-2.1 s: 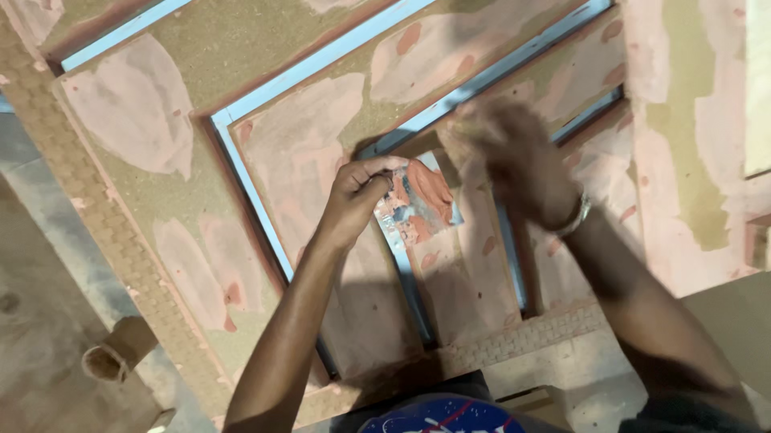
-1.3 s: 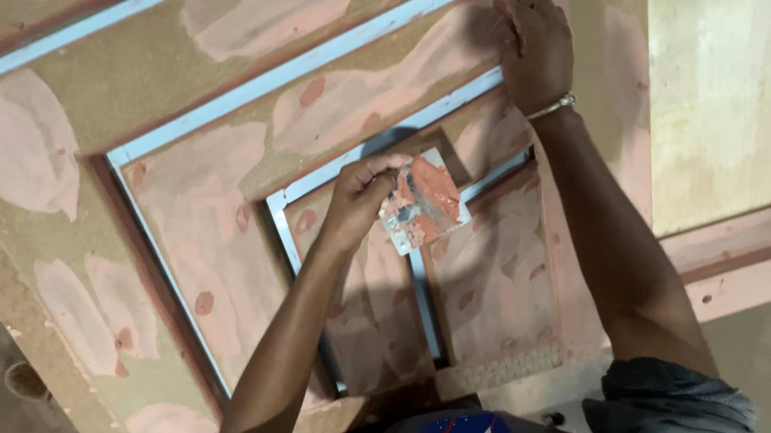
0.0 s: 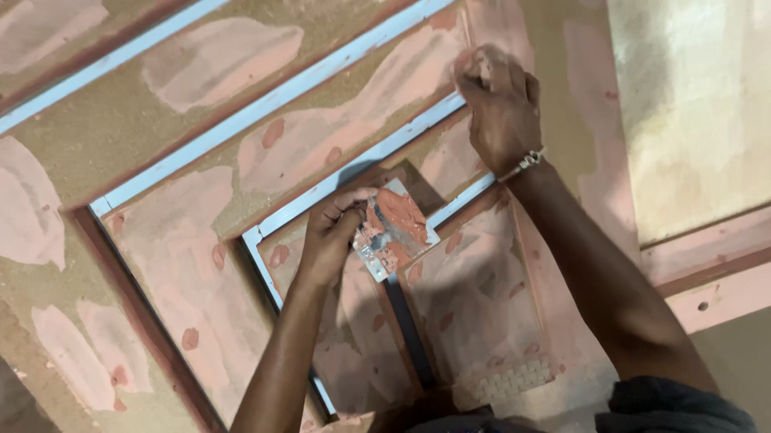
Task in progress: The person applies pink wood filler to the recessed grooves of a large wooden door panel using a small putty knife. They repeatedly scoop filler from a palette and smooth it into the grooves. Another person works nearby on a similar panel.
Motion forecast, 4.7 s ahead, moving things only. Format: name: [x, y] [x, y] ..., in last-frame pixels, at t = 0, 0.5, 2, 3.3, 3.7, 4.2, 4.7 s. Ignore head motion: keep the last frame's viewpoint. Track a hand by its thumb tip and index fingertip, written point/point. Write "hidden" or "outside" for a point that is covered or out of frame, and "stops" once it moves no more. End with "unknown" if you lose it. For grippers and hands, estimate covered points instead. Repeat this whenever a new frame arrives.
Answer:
small square metal putty blade with pink filler: [394, 230] [391, 225] [407, 149] [304, 228] [273, 220] [246, 233] [230, 204]
left hand: [360, 211]/[375, 193] [357, 207]/[375, 193] [372, 128]/[390, 117] [276, 216]/[281, 193] [241, 207]/[253, 189] [218, 218]/[224, 201] [190, 200]/[199, 182]
right hand: [482, 112]/[462, 75] [490, 117]/[456, 94] unknown

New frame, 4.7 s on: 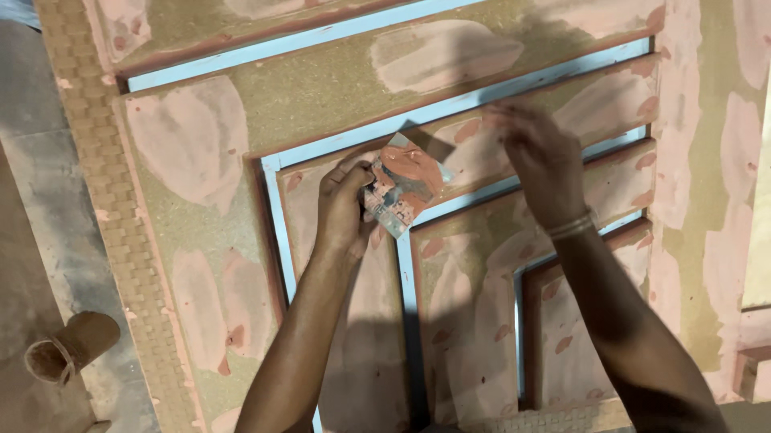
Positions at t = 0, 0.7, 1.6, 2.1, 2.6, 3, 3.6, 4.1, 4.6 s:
small square metal putty blade with pink filler: [406, 184] [409, 204] [449, 241] [408, 192] [395, 192] [390, 193] [374, 220] [371, 279] [324, 273]
left hand: [368, 172]/[382, 156] [376, 187]/[381, 187] [418, 217]/[433, 200] [377, 178]/[387, 161] [354, 180]/[368, 159] [351, 184]/[362, 162] [334, 207]/[348, 196] [347, 256]/[360, 238] [286, 254]/[300, 240]
right hand: [508, 141]/[490, 123] [496, 108]/[478, 69] [571, 246]/[473, 183] [494, 177]/[462, 165] [452, 59]/[428, 35] [444, 63]/[420, 33] [459, 62]/[431, 42] [467, 280]/[412, 268] [388, 265]/[341, 266]

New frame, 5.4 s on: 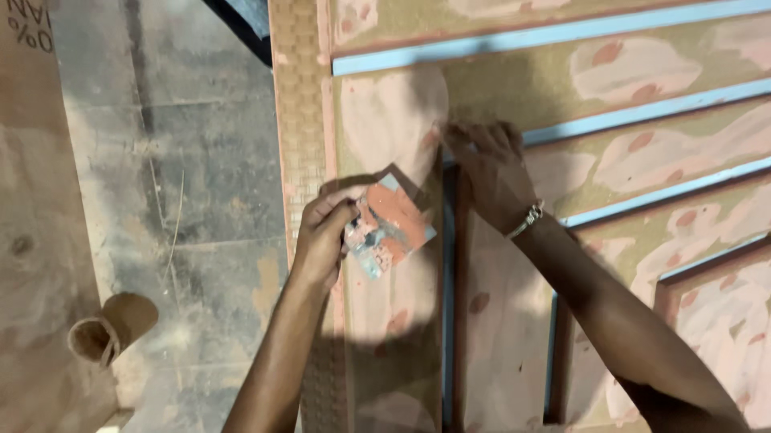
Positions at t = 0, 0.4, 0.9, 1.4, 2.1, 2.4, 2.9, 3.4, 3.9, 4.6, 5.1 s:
small square metal putty blade with pink filler: [388, 225] [398, 241] [351, 226] [345, 246] [323, 316] [382, 389] [338, 410] outside outside outside [417, 428]
left hand: [354, 208]/[367, 192] [370, 217]/[387, 201] [318, 210]/[332, 192] [313, 227]/[325, 210] [291, 318]/[300, 301] [354, 372]/[369, 357] [303, 416]/[309, 398] outside outside/[328, 430] outside [385, 415]/[396, 398]
right hand: [464, 162]/[439, 128] [451, 211]/[413, 192] [382, 111]/[360, 91] [394, 113]/[366, 86] [397, 309]/[362, 295] [416, 379]/[375, 373] outside/[389, 427] outside outside/[424, 427] outside [472, 338]/[453, 327]

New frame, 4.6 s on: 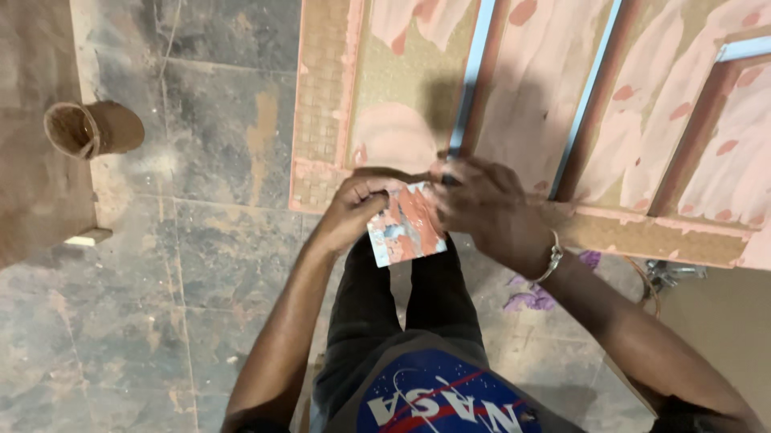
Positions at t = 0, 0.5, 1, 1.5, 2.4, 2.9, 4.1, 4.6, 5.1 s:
small square metal putty blade with pink filler: [406, 224] [418, 147] [433, 119] [395, 98] outside outside outside outside outside
left hand: [384, 198]/[401, 187] [386, 126]/[403, 109] [399, 96]/[414, 81] [367, 62]/[390, 39] outside outside outside outside outside
right hand: [456, 213]/[432, 187] [511, 18]/outside outside [527, 66]/[453, 30] outside outside outside [500, 29]/[488, 34] unknown

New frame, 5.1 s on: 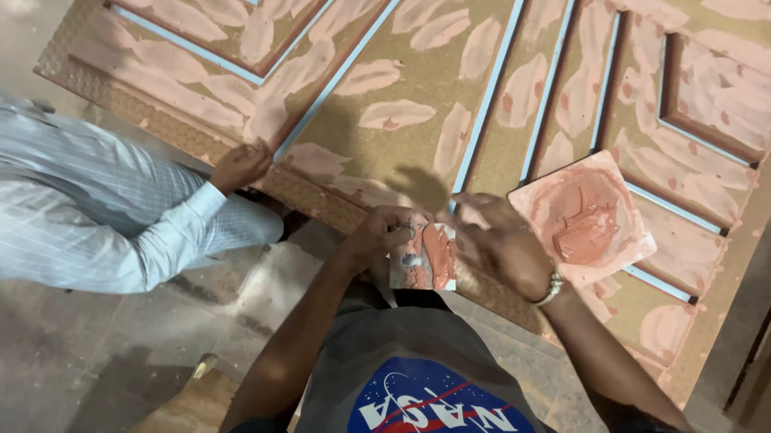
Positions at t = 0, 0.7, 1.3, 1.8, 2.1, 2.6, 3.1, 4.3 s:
small square metal putty blade with pink filler: [423, 256] [363, 172] [358, 142] [322, 128] [318, 110] [343, 76] [341, 57] [397, 72]
left hand: [409, 235]/[418, 235] [345, 161]/[354, 157] [341, 133]/[349, 129] [302, 121]/[307, 114] [300, 103]/[306, 97] [323, 67]/[329, 60] [321, 50]/[326, 41] [391, 56]/[402, 54]
right hand: [472, 240]/[453, 215] [409, 121]/[405, 102] [402, 115]/[399, 99] [360, 88]/[350, 69] [361, 85]/[351, 63] [421, 28]/[409, 7] [422, 21]/outside [423, 62]/[406, 45]

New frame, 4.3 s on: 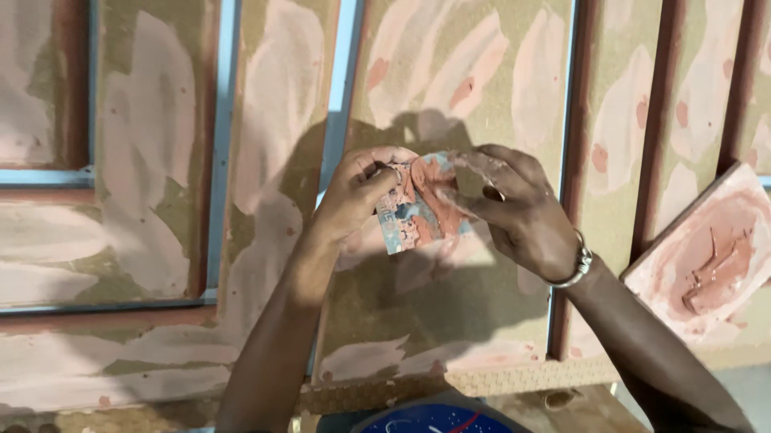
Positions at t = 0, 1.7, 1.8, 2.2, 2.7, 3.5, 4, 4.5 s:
small square metal putty blade with pink filler: [422, 202] [433, 134] [439, 144] [460, 157] [453, 194] [459, 256] [449, 287] [476, 363]
left hand: [395, 174]/[411, 160] [394, 118]/[407, 99] [405, 118]/[418, 101] [428, 130]/[441, 113] [419, 170]/[439, 156] [429, 233]/[446, 220] [424, 262]/[438, 250] [467, 334]/[478, 324]

